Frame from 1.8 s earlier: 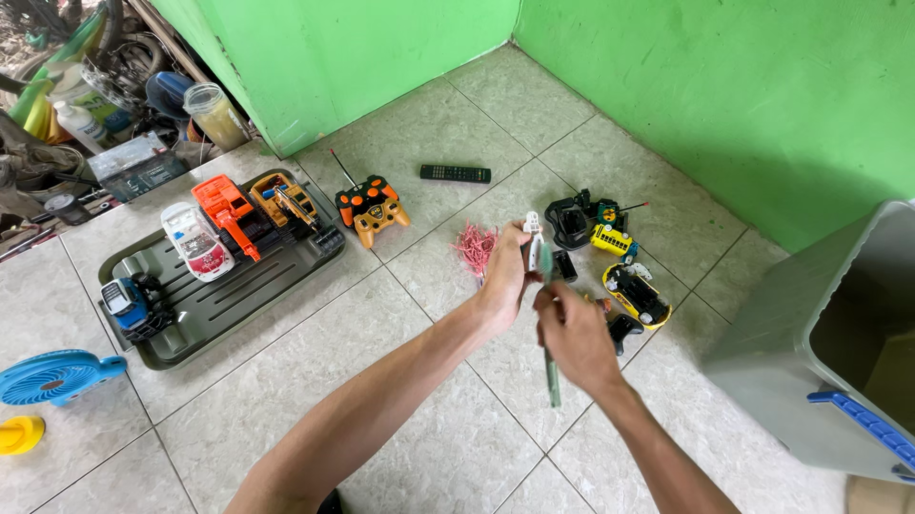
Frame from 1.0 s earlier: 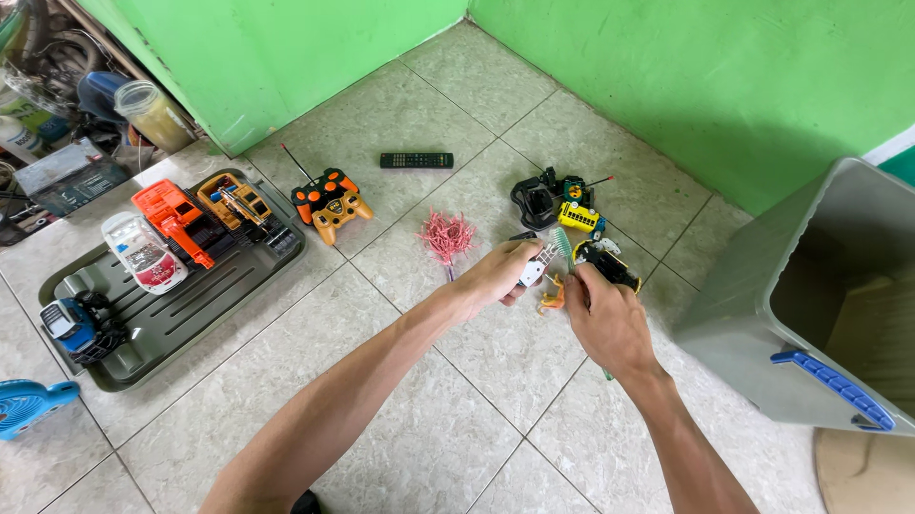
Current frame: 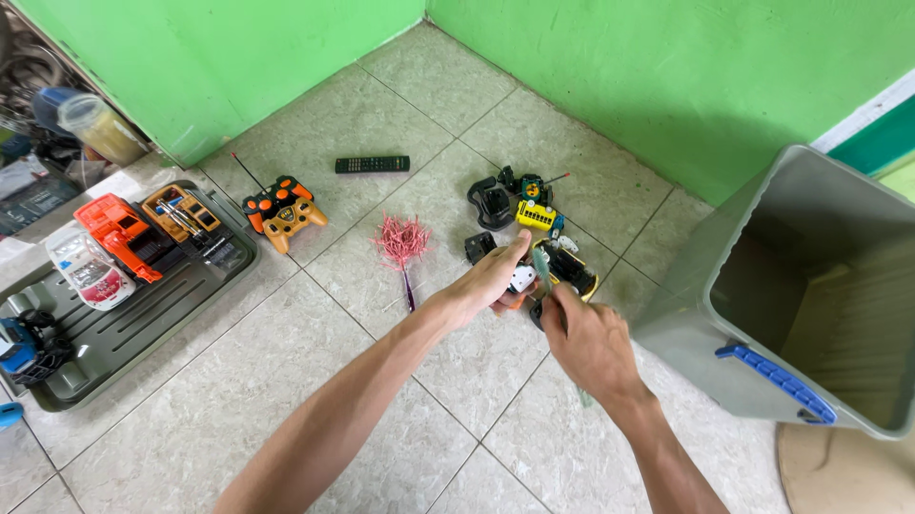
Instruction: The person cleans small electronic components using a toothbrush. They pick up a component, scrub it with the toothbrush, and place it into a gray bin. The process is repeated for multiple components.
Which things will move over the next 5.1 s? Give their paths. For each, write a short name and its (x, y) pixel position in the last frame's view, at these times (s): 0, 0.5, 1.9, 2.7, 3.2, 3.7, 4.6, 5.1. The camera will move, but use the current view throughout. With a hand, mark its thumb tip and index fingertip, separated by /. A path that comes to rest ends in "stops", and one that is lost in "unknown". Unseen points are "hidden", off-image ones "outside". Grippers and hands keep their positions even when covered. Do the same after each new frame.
green toothbrush: (560, 324) (561, 312) (431, 237) (375, 247) (355, 252) (336, 268) (304, 305) (273, 323)
small white and teal toy ladder truck: (522, 277) (522, 269) (347, 259) (290, 292) (275, 301) (275, 300) (253, 282) (238, 258)
left hand: (526, 234)/(530, 288) (512, 224)/(530, 279) (340, 205)/(364, 264) (282, 238)/(306, 300) (262, 245)/(292, 311) (258, 244)/(294, 307) (191, 234)/(271, 269) (175, 232)/(252, 252)
right hand: (550, 304)/(560, 309) (548, 289)/(554, 292) (409, 248)/(410, 239) (372, 259)/(351, 248) (362, 260)/(332, 253) (327, 272)/(307, 271) (275, 307)/(292, 305) (246, 308)/(266, 315)

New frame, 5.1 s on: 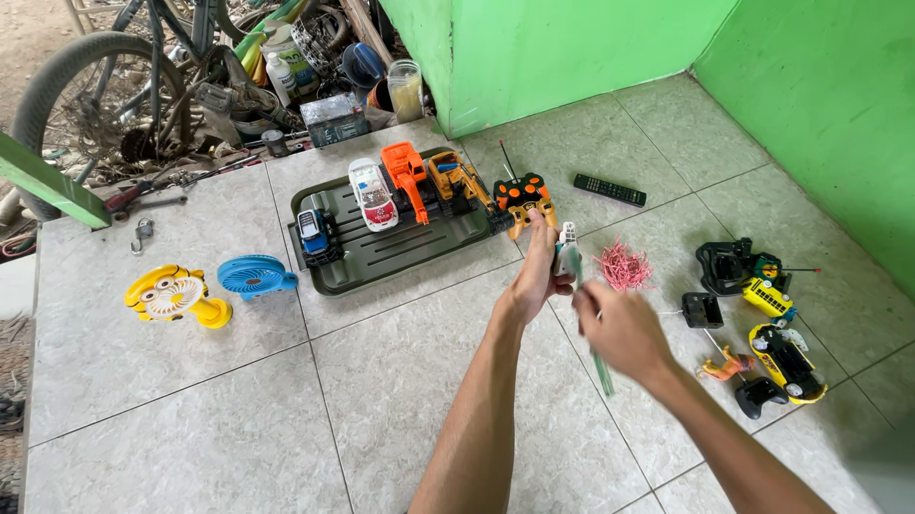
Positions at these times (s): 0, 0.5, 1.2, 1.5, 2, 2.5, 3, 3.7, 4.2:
green toothbrush: (589, 320) (579, 328) (585, 332) (587, 341) (613, 324) (614, 313) (611, 296) (605, 299) (620, 278)
small white and teal toy ladder truck: (565, 251) (565, 250) (560, 254) (561, 257) (563, 275) (554, 282) (552, 279) (553, 278) (557, 274)
left hand: (533, 213)/(571, 250) (532, 211)/(571, 246) (528, 215)/(571, 242) (533, 214)/(571, 253) (550, 223)/(571, 280) (548, 229)/(563, 290) (543, 228)/(556, 283) (543, 227)/(561, 285) (544, 223)/(564, 281)
right hand: (575, 298)/(579, 309) (572, 295)/(572, 302) (572, 300)/(574, 307) (567, 315)/(578, 322) (594, 297)/(603, 301) (587, 300)/(597, 302) (600, 287)/(604, 288) (586, 286)/(597, 286) (604, 271)/(595, 266)

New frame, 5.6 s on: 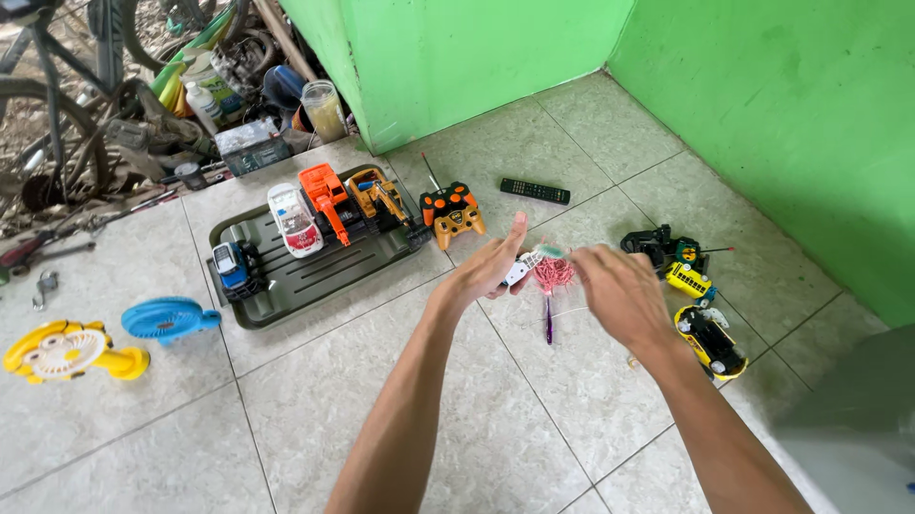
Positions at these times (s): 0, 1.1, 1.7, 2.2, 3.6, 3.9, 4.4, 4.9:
green toothbrush: (600, 266) (565, 285) (551, 298) (543, 307) (555, 242) (541, 243) (544, 266) (494, 292)
small white and teal toy ladder truck: (519, 268) (531, 243) (514, 251) (496, 265) (467, 238) (465, 245) (453, 247) (480, 230)
left hand: (520, 213)/(514, 282) (521, 199)/(521, 255) (498, 195)/(504, 262) (484, 204)/(497, 275) (474, 252)/(484, 251) (471, 259)/(479, 260) (457, 227)/(465, 250) (477, 219)/(473, 231)
right hand: (578, 268)/(572, 256) (553, 265)/(558, 279) (537, 273)/(543, 277) (525, 287)/(540, 296) (531, 235)/(535, 230) (521, 242)/(522, 231) (525, 252)/(532, 262) (489, 258)/(489, 278)

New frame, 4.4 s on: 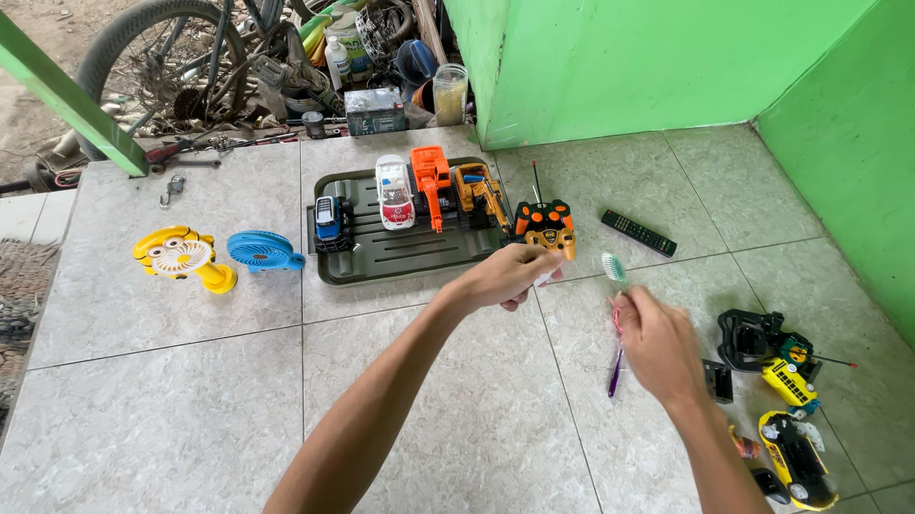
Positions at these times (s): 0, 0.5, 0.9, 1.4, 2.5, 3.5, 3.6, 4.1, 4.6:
green toothbrush: (638, 323) (579, 335) (577, 338) (573, 334) (541, 355) (506, 356) (500, 371) (499, 373) (520, 352)
small white and teal toy ladder truck: (548, 274) (582, 267) (568, 284) (563, 282) (498, 286) (468, 301) (464, 301) (455, 297) (448, 318)
left hand: (559, 256)/(557, 281) (585, 255)/(574, 265) (564, 263)/(561, 279) (557, 266)/(556, 284) (492, 278)/(499, 293) (445, 294)/(467, 306) (439, 290)/(467, 305) (426, 286)/(461, 300) (423, 301)/(460, 322)
right hand: (622, 302)/(624, 313) (585, 299)/(577, 318) (574, 306)/(566, 327) (573, 302)/(562, 321) (525, 327)/(526, 347) (483, 340)/(488, 353) (482, 348)/(483, 360) (479, 354)/(483, 366) (497, 329)/(502, 343)

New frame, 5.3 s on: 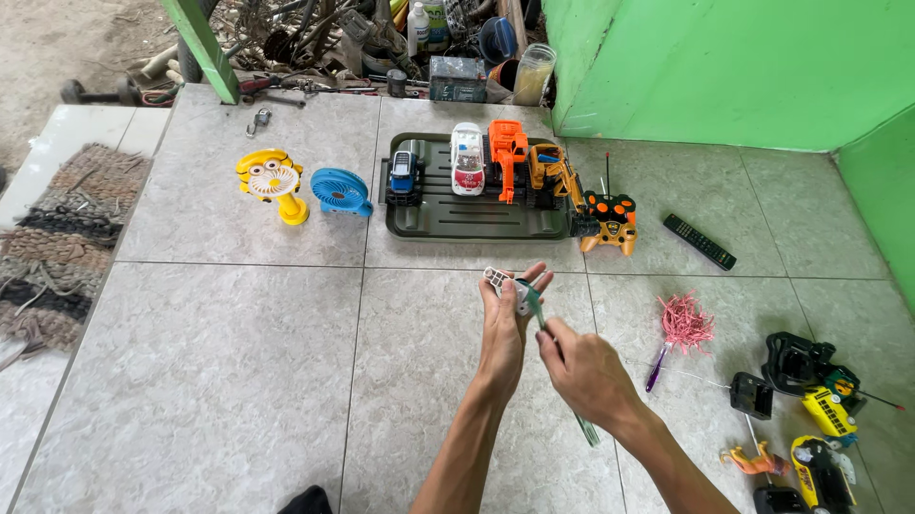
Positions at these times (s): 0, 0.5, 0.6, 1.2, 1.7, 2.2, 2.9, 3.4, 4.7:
green toothbrush: (560, 364) (558, 362) (558, 350) (576, 352) (582, 354) (585, 353) (594, 355) (619, 357) (587, 365)
small white and teal toy ladder truck: (512, 291) (510, 288) (513, 286) (523, 297) (534, 302) (537, 302) (549, 308) stops
left hand: (504, 279)/(513, 270) (509, 279)/(517, 272) (512, 279)/(520, 274) (514, 286)/(528, 270) (523, 296)/(527, 290) (529, 294)/(533, 291) (544, 302)/(543, 296) (538, 297)/(542, 291) (543, 297)/(551, 292)
right hand: (541, 333)/(548, 346) (544, 333)/(545, 345) (541, 324)/(547, 338) (564, 327)/(562, 337) (561, 331)/(563, 336) (564, 331)/(568, 338) (570, 336)/(576, 340) (598, 342)/(598, 344) (571, 351)/(579, 362)

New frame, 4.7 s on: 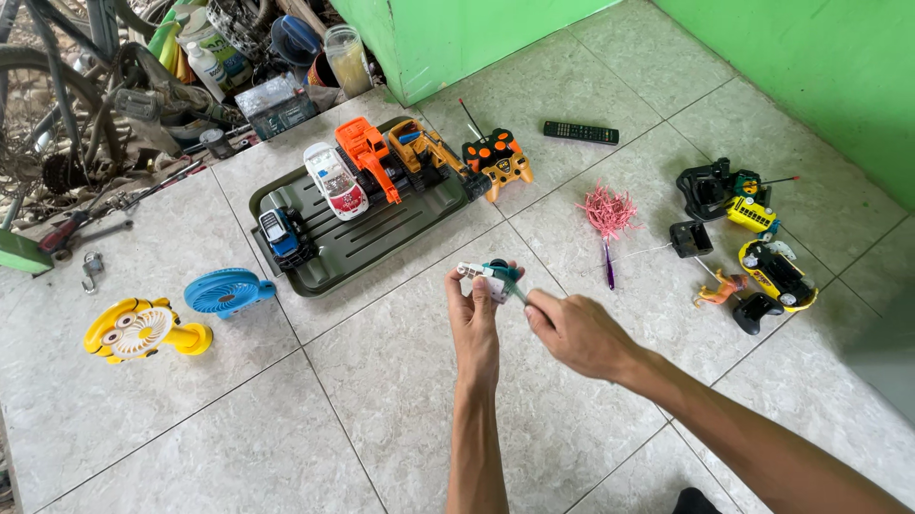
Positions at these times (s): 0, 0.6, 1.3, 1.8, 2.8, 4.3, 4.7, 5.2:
green toothbrush: (550, 316) (567, 327) (588, 337) (580, 337) (593, 331) (644, 344) (639, 353) (647, 372)
small white and teal toy ladder truck: (489, 278) (506, 289) (525, 288) (530, 277) (538, 279) (577, 295) (594, 304) (611, 309)
left hand: (478, 281)/(483, 269) (492, 286)/(496, 281) (511, 288)/(511, 284) (520, 279)/(515, 271) (523, 275)/(529, 263) (579, 287)/(578, 263) (580, 296)/(598, 296) (605, 298)/(599, 297)
right hand: (530, 312)/(542, 316) (540, 319)/(550, 317) (568, 319)/(580, 323) (562, 314)/(570, 325) (572, 319)/(584, 327) (625, 323)/(631, 330) (625, 324)/(631, 339) (636, 341)/(639, 356)

